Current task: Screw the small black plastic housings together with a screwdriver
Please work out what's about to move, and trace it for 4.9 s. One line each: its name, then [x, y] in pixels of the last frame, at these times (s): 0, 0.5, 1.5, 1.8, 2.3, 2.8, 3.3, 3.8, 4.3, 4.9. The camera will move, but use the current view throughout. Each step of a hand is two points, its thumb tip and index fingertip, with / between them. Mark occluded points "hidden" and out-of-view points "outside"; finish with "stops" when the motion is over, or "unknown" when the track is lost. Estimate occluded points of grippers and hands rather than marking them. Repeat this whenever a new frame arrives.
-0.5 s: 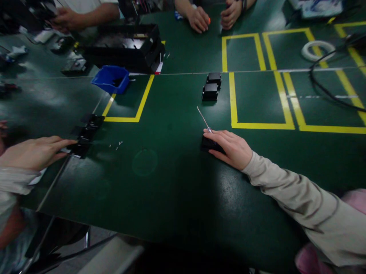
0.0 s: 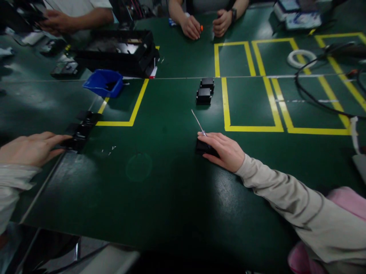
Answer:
thin screwdriver: [202, 130] [223, 115] [214, 125] stops
black housing shell with label: [205, 145] [205, 144] [197, 134] [197, 130] [207, 141] [213, 148] [214, 156] [214, 155] [215, 157] [233, 133]
right hand: [207, 156]/[200, 139] [223, 135]/[220, 118] [220, 134]/[215, 130] [218, 138]/[216, 134] [214, 154]/[213, 132] [218, 158]/[212, 144] [220, 149]/[221, 161] [226, 143]/[221, 167] [224, 147]/[215, 163] [244, 129]/[230, 135]

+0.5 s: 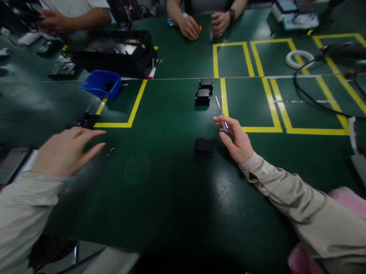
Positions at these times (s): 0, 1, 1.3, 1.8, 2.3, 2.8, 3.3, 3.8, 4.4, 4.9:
thin screwdriver: [222, 116] [213, 126] stops
black housing shell with label: [204, 145] [197, 136] [196, 132] [206, 142] [213, 150] [213, 158] [213, 157] [214, 159] [232, 134] [232, 134]
black housing base plate: [204, 153] [204, 153] [204, 153] [204, 153] [204, 153] [204, 153] [204, 153] [204, 153] [205, 147] [206, 145]
left hand: [106, 144]/[106, 135] [201, 145]/[199, 131] [199, 141]/[198, 127] [208, 153]/[210, 135] [212, 162]/[211, 133] [216, 169]/[215, 151] [215, 168]/[214, 150] [214, 168]/[216, 151] [204, 155]/[204, 141] [206, 154]/[205, 141]
right hand: [222, 137]/[220, 120] [219, 136]/[214, 131] [218, 139]/[215, 135] [213, 155]/[213, 134] [217, 160]/[211, 146] [219, 151]/[221, 163] [225, 144]/[221, 169] [223, 149]/[215, 164] [243, 131]/[229, 137] [238, 137]/[228, 133]

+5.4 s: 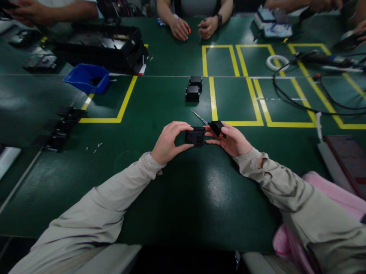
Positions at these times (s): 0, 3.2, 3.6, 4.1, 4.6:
thin screwdriver: [202, 120] [202, 120] [202, 120] [202, 120] [202, 110]
black housing shell with label: [216, 128] [203, 141] [193, 159] [182, 151] [182, 150]
black housing base plate: [195, 136] hidden [25, 180] stops
left hand: [196, 145]/[194, 131] [91, 171]/[94, 155] [195, 171]/[197, 149] [184, 158]/[186, 145] [185, 158]/[185, 146]
right hand: [221, 129]/[213, 127] [203, 149]/[204, 139] [194, 168]/[195, 153] [201, 147]/[201, 136] [206, 114]/[207, 113]

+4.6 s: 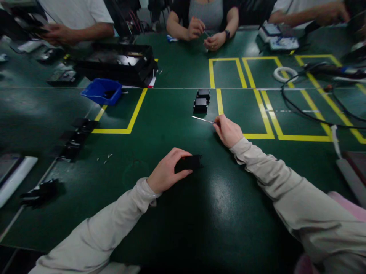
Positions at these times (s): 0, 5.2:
thin screwdriver: [210, 122] [223, 147]
right hand: [214, 126]/[215, 125] [219, 153]/[211, 148]

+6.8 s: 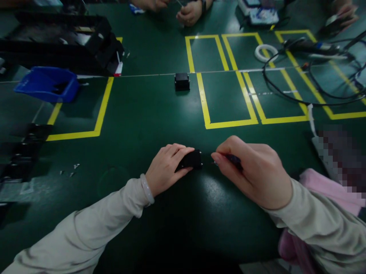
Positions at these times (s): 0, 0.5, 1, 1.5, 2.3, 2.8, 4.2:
thin screwdriver: [224, 159] [223, 158] [221, 157] [213, 154] [206, 124] stops
black housing with corner screws: [191, 159] [191, 159] [192, 159] [190, 152] [187, 132] stops
left hand: [193, 168]/[195, 151] [193, 167]/[195, 151] [194, 167]/[195, 151] [193, 160]/[193, 144] [190, 138]/[189, 124] stops
right hand: [214, 157]/[220, 160] [214, 156]/[219, 161] [213, 156]/[218, 160] [205, 151]/[214, 155] [203, 113]/[206, 114] [201, 115]/[203, 114] [205, 117]/[205, 114]

